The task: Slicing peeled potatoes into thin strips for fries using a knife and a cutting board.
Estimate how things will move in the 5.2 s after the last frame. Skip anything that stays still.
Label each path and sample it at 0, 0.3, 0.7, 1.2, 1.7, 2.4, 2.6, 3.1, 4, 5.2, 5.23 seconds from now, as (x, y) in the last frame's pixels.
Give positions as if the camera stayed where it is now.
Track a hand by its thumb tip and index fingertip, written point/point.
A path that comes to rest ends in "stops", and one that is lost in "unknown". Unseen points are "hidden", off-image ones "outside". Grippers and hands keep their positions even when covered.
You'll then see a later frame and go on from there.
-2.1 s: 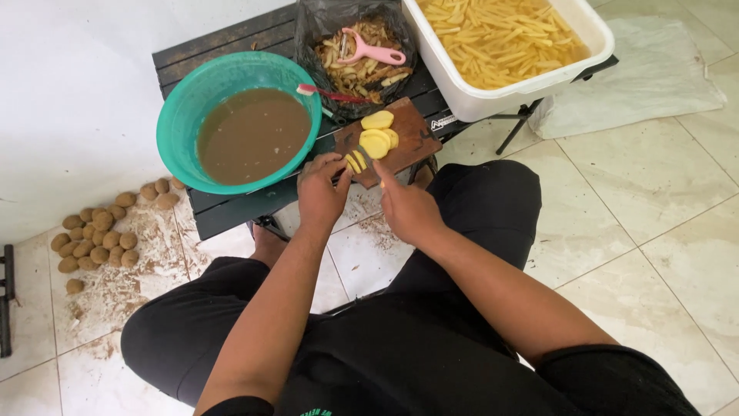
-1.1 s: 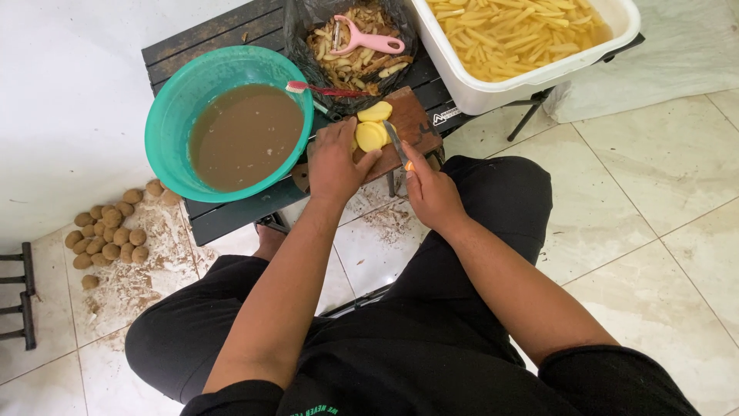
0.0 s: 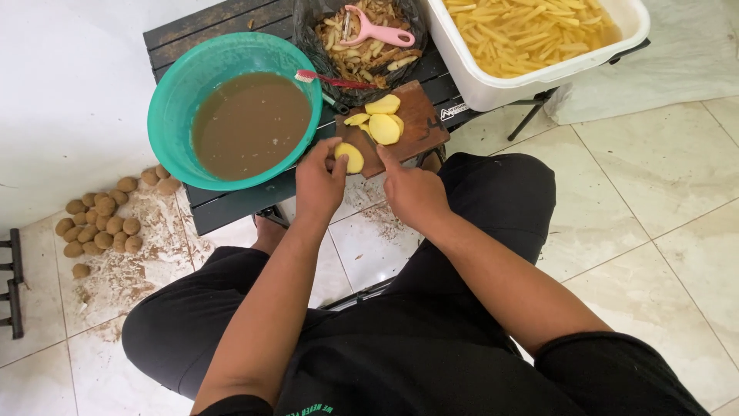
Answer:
small knife with orange handle: (376, 147) (381, 147) (370, 152) (366, 151) (363, 150) (365, 154) (363, 152) (360, 155) (367, 163) (353, 145) (354, 145)
round peeled potato slice: (349, 158) (354, 148) (356, 148) (357, 146) (357, 145) (360, 151) stops
left hand: (343, 159)/(339, 142) (361, 168)/(354, 150) (362, 164)/(349, 143) (358, 165)/(351, 143) (356, 161)/(350, 140) (356, 163)/(350, 142) (356, 163)/(350, 142) (351, 165)/(351, 142) (355, 165)/(350, 148) stops
right hand: (391, 177)/(384, 147) (397, 182)/(387, 150) (384, 188)/(377, 154) (375, 189)/(372, 153) (374, 185)/(368, 149) (375, 193)/(374, 159) (373, 190)/(370, 155) (364, 180)/(362, 170) (378, 201)/(373, 163) (360, 177)/(360, 150) (359, 176)/(359, 153)

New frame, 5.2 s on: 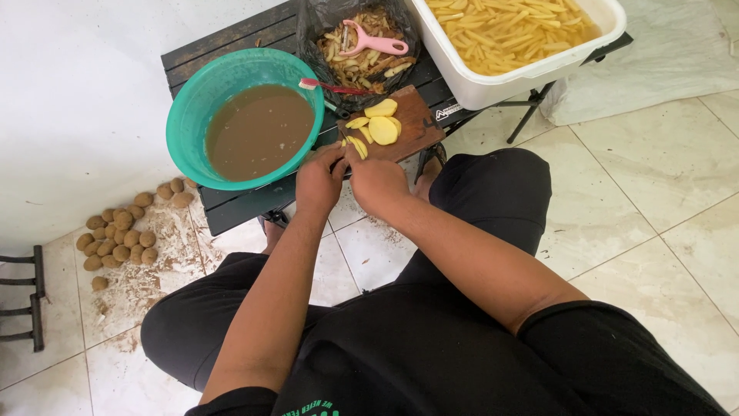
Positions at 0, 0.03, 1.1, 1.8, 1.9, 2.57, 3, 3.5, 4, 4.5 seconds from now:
small knife with orange handle: (348, 144) (348, 144) (359, 170) (356, 159) (355, 159) (348, 153) (354, 163) (379, 160) (425, 135) (377, 159)
round peeled potato slice: (382, 131) (382, 131) (382, 131) (382, 131) (382, 131) (382, 131) (382, 131) (382, 131) (386, 130) (350, 166)
left hand: (346, 163)/(345, 151) (346, 162)/(345, 151) (347, 161)/(345, 150) (345, 161)/(343, 150) (345, 162)/(343, 151) (345, 161)/(343, 151) (343, 159)/(342, 149) (355, 149)/(352, 143) (392, 147)/(375, 111) (338, 160)/(339, 150)
right hand: (355, 175)/(354, 150) (354, 173)/(354, 152) (371, 206)/(364, 172) (369, 194)/(365, 160) (367, 193)/(363, 159) (356, 180)/(353, 171) (371, 201)/(362, 165) (393, 182)/(381, 153) (429, 154)/(430, 127) (386, 182)/(375, 153)

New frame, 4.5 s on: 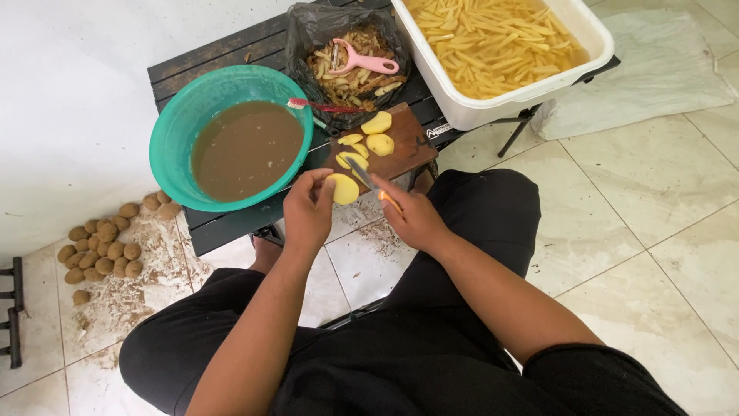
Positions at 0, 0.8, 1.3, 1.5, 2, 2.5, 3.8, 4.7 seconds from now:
small knife with orange handle: (371, 183) (364, 168) (366, 177) (362, 173) (353, 171) (351, 176) (355, 177) (348, 174)
round peeled potato slice: (343, 188) (350, 175) stops
left hand: (331, 184)/(332, 173) (339, 165)/(340, 157) (353, 188)/(346, 170) (353, 185)/(346, 169) (350, 186)/(347, 169) stops
right hand: (380, 205)/(369, 177) (385, 184)/(373, 165) (383, 207)/(373, 178) (376, 205)/(368, 174) (362, 200)/(358, 168) (357, 200)/(359, 206) (369, 206)/(364, 176) (364, 202)/(354, 173)

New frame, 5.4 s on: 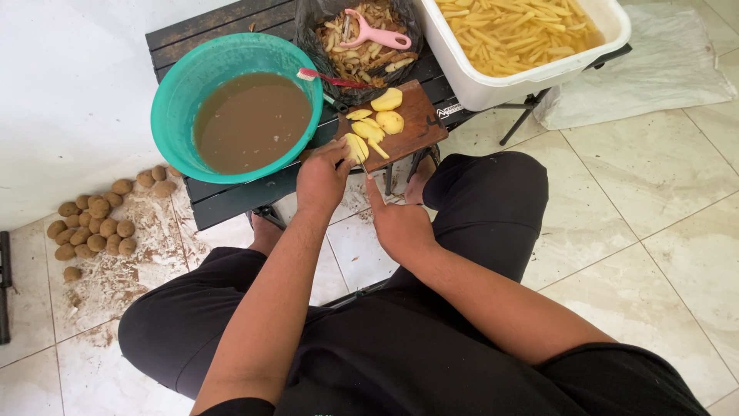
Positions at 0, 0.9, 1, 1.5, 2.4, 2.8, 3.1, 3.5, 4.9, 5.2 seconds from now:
small knife with orange handle: (365, 170) (355, 152) (351, 148) (354, 161) (356, 151) (352, 151) (349, 149) (352, 156) (431, 118) (430, 124)
oval peeled potato slice: (387, 99) (387, 99) (387, 99) (387, 99) (387, 99) (387, 99) (387, 99) (387, 99) (398, 90) (398, 74)
left hand: (355, 163)/(350, 150) (351, 164)/(349, 154) (349, 164)/(349, 152) (349, 164)/(349, 154) (347, 157)/(345, 147) (348, 155)/(344, 146) (348, 159)/(346, 151) (343, 157)/(342, 150) (395, 100)/(383, 91) (384, 76)/(383, 64)
right hand: (387, 213)/(373, 177) (367, 179)/(362, 151) (363, 172)/(359, 146) (363, 192)/(359, 180) (372, 184)/(367, 151) (367, 184)/(360, 153) (366, 184)/(356, 151) (366, 194)/(357, 161) (434, 141)/(432, 124) (431, 147)/(430, 127)

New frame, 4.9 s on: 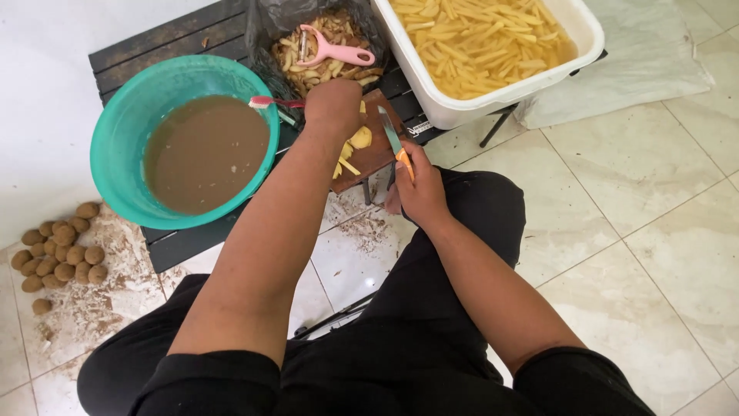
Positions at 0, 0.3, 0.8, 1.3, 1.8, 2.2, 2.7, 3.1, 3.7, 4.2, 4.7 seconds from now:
small knife with orange handle: (395, 141) (394, 147) (351, 152) (347, 146) (328, 174) (340, 165) (341, 160) (347, 167) (339, 167) (331, 160) (315, 146)
round peeled potato slice: (345, 151) (345, 151) (345, 151) (345, 151) (339, 143) (345, 137) stops
round peeled potato slice: (337, 169) (337, 169) (337, 169) (337, 169) (331, 160) (341, 151) (348, 148) stops
oval peeled potato slice: (361, 107) (356, 97) (311, 198) (302, 191) (308, 213) (308, 216) (310, 216) (318, 197) (320, 173) stops
left hand: (360, 116)/(347, 107) (342, 97)/(340, 85) (298, 192)/(305, 189) (294, 183)/(296, 180) (299, 196)/(296, 179) (300, 199)/(297, 181) (301, 201)/(298, 181) (310, 189)/(309, 174) (331, 187)/(316, 157) (327, 182)/(318, 159) (323, 183)/(319, 160)
right hand: (400, 165)/(397, 146) (397, 172)/(395, 150) (362, 170)/(351, 148) (361, 153)/(355, 142) (357, 200)/(335, 172) (368, 194)/(349, 167) (356, 184)/(339, 156) (367, 189)/(355, 158) (362, 203)/(352, 170) (345, 192)/(338, 159) (330, 163)/(332, 155)

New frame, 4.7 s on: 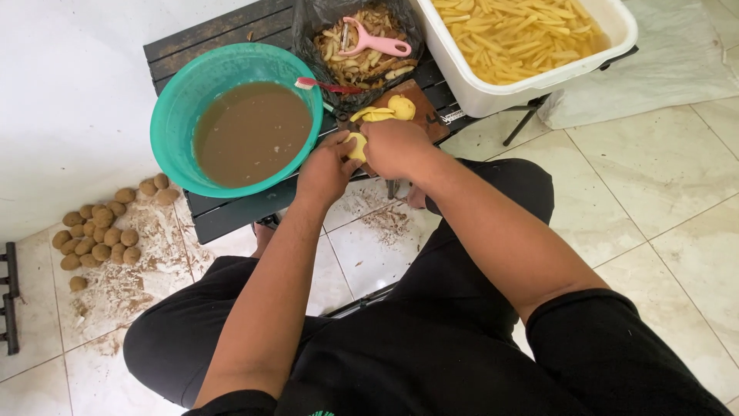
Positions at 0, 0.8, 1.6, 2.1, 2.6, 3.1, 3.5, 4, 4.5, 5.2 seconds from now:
small knife with orange handle: (353, 127) (371, 164) (360, 143) (359, 150) (369, 167) (371, 159) (362, 148) (351, 146) (363, 165) (364, 163)
right hand: (367, 143)/(368, 138) (386, 201)/(379, 166) (368, 172)/(367, 144) (372, 181)/(367, 158) (386, 207)/(378, 172) (389, 195)/(383, 161) (371, 174)/(369, 145) (356, 167)/(357, 161) (380, 203)/(370, 168) (382, 199)/(376, 164)

